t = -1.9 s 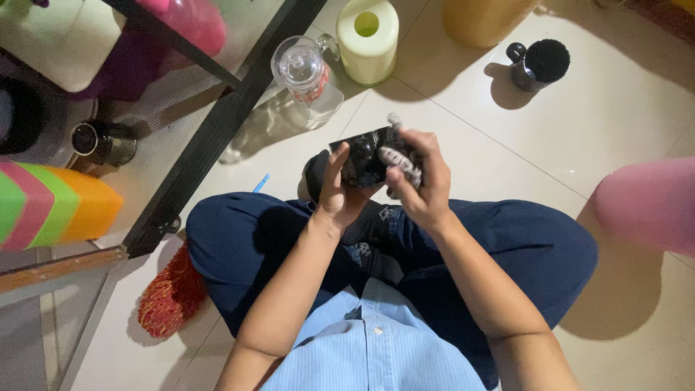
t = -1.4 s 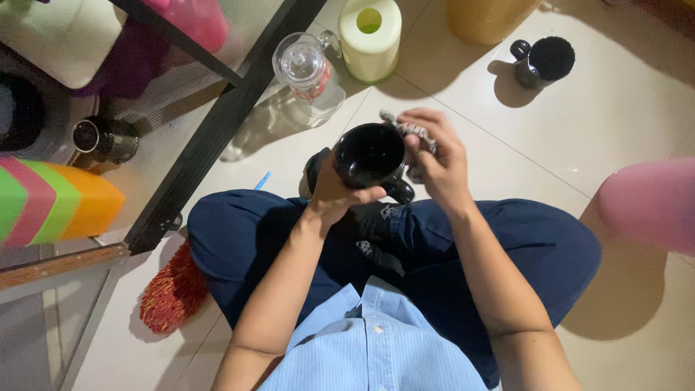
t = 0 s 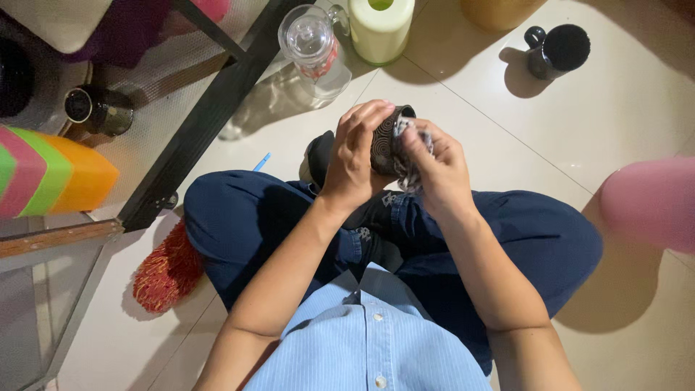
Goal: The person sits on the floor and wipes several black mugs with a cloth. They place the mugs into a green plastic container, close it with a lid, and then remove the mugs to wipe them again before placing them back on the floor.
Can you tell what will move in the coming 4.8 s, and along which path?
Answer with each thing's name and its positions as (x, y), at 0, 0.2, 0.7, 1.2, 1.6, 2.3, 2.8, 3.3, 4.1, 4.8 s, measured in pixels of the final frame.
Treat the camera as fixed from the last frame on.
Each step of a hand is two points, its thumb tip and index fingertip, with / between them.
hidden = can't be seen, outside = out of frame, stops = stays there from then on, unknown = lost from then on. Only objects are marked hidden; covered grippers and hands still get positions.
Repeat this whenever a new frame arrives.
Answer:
black mug with swirl pattern: (389, 139) (382, 133) (370, 155) (366, 146) (372, 148) (374, 148) (372, 145) (364, 139) (370, 141) (358, 138)
gray and white checked cloth: (410, 154) (403, 158) (426, 102) hidden hidden (423, 123) (397, 176) (386, 140) (391, 121) (412, 158)
left hand: (402, 162)/(389, 108) (398, 158)/(378, 97) (379, 187)/(372, 116) (376, 172)/(374, 112) (386, 176)/(379, 115) (389, 177)/(379, 114) (380, 161)/(379, 114) (373, 165)/(364, 103) (384, 171)/(363, 108) (386, 170)/(339, 103)
right hand: (405, 135)/(394, 125) (387, 162)/(385, 140) (400, 148)/(382, 146) (387, 176)/(376, 166) (389, 161)/(387, 147) (387, 160)/(381, 149) (382, 156)/(371, 150) (387, 139)/(382, 117) (403, 129)/(392, 102) (398, 150)/(399, 130)

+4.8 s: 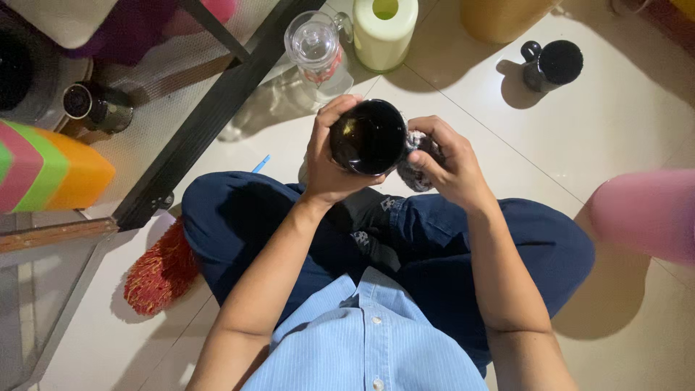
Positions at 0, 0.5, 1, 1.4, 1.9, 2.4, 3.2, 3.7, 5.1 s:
black mug with swirl pattern: (368, 138) (375, 140) (379, 161) (371, 155) (366, 132) (374, 131) (354, 122) (351, 121) (356, 113)
gray and white checked cloth: (419, 161) (422, 172) (430, 175) (419, 153) (409, 151) (414, 151) (397, 128) (396, 127) (387, 131)
left hand: (393, 171)/(352, 103) (393, 168)/(368, 116) (375, 174)/(389, 127) (382, 172)/(380, 127) (394, 157)/(356, 97) (403, 163)/(359, 95) (321, 104)/(356, 106) (317, 101)/(357, 105) (322, 99)/(350, 95)
right hand: (406, 152)/(407, 133) (404, 177)/(413, 162) (427, 142)/(418, 140) (412, 162)/(407, 136) (408, 150)/(403, 122) (412, 148)/(408, 121) (405, 142)/(395, 121) (398, 152)/(385, 134) (392, 159)/(381, 135)

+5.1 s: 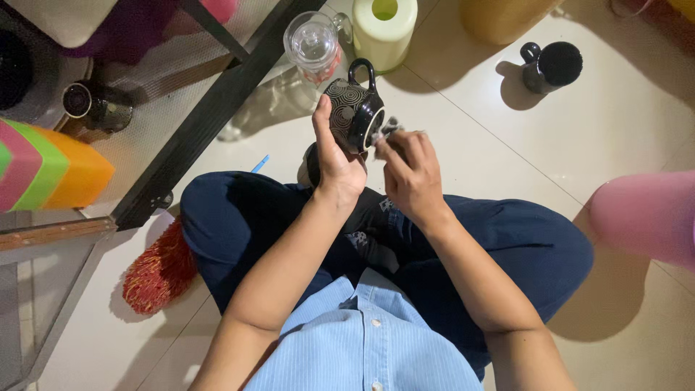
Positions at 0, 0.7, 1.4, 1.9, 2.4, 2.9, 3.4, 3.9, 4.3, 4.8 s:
black mug with swirl pattern: (354, 115) (355, 124) (376, 130) (372, 129) (371, 129) (374, 128) (375, 123) (377, 132) (398, 149) (383, 151)
gray and white checked cloth: (386, 133) (471, 103) (412, 120) (413, 121) (412, 126) (396, 148) (388, 183) (401, 201) (402, 208) (439, 148)
left hand: (320, 102)/(348, 98) (330, 113)/(344, 103) (352, 115)/(369, 108) (352, 114)/(367, 109) (352, 114)/(369, 111) (348, 116)/(366, 110) (351, 119)/(366, 105) (406, 162)/(364, 102) (421, 181)/(390, 113) (393, 178)/(381, 116)
right hand: (391, 160)/(379, 137) (470, 123)/(468, 92) (410, 139)/(404, 117) (404, 145)/(396, 126) (402, 149)/(396, 133) (412, 152)/(403, 125) (396, 157)/(387, 140) (404, 160)/(394, 154) (421, 164)/(412, 158) (468, 130)/(452, 119)

